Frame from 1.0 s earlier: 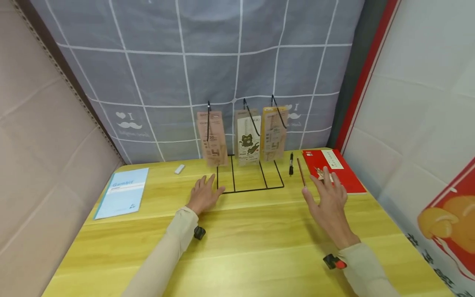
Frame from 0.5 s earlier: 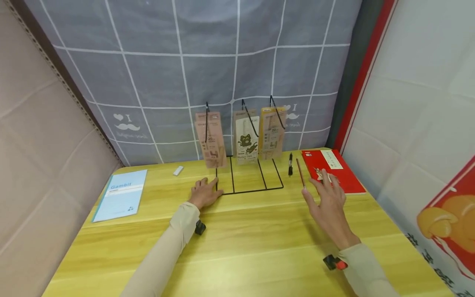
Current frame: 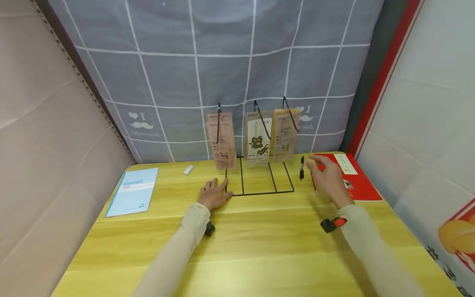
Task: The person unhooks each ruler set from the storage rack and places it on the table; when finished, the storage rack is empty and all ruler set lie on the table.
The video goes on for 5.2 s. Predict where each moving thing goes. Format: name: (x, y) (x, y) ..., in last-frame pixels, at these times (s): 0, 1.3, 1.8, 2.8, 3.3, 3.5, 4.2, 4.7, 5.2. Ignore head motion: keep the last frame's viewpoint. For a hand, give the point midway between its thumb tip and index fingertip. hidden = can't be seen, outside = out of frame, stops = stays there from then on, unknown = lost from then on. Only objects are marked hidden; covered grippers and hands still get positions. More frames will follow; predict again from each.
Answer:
pale translucent 20 cm ruler set: (285, 137) (286, 141) (290, 150) (299, 170) (339, 204) (356, 217) (368, 243) (367, 249) (366, 250)
right hand: (309, 159) (298, 131) (302, 140) (313, 160) (355, 188) (375, 198) (379, 221) (375, 229) (376, 231)

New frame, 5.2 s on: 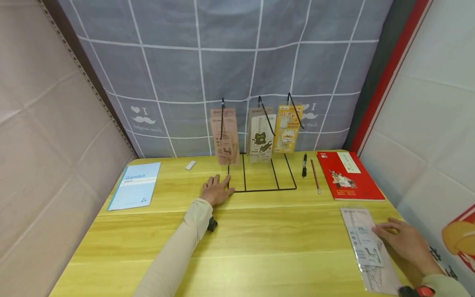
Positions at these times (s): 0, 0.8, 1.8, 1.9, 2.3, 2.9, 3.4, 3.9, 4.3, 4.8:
pale translucent 20 cm ruler set: (369, 249) (354, 245) stops
yellow duck ruler set: (288, 129) (288, 129) (284, 129) (284, 128) (286, 133) (291, 144) (293, 151) (297, 158) (301, 168) (318, 198)
right hand: (378, 230) (343, 158) (298, 122) (298, 123) (301, 124) (305, 135) (308, 141) (311, 150) (316, 160) (334, 187)

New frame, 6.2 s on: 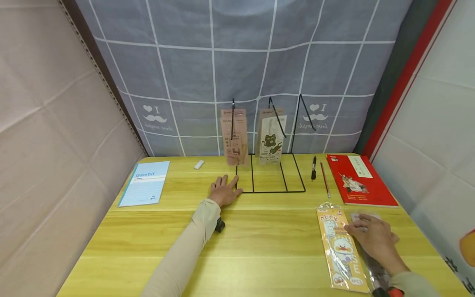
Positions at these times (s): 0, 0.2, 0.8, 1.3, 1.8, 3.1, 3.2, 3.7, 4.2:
white ruler set with black cats: (272, 140) (272, 140) (272, 140) (272, 140) (272, 140) (279, 161) (278, 162) (282, 172) (291, 194)
right hand: (348, 229) (349, 229) (349, 202) (313, 150) (285, 129) (290, 147) (290, 149) (294, 159) (305, 180)

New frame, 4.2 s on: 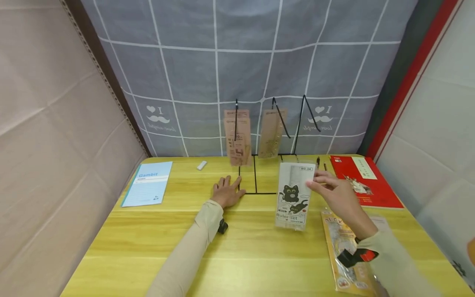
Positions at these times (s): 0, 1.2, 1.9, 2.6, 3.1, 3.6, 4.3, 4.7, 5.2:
white ruler set with black cats: (295, 196) (306, 243) (308, 246) stops
plain grey-beige ruler set: (272, 134) (272, 134) (272, 134) (272, 134) (272, 134) (270, 131) (275, 139) (278, 152) (282, 159)
right hand: (309, 182) (313, 222) (316, 224) (312, 171) (290, 129) (282, 126) (288, 135) (291, 147) (294, 153)

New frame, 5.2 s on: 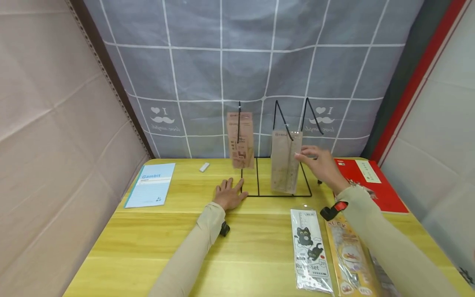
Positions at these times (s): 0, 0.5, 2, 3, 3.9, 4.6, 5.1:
plain grey-beige ruler set: (286, 162) (287, 170) (273, 224) (270, 240) stops
right hand: (297, 155) (299, 164) (284, 216) (283, 229) (297, 199) (300, 189) (300, 190)

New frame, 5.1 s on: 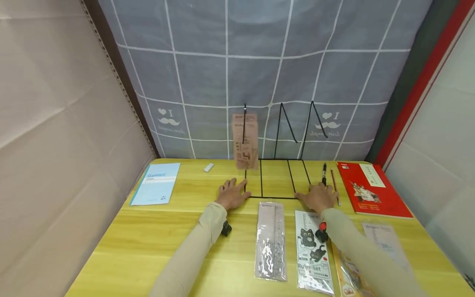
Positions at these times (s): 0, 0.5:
left hand: (247, 185) (235, 143)

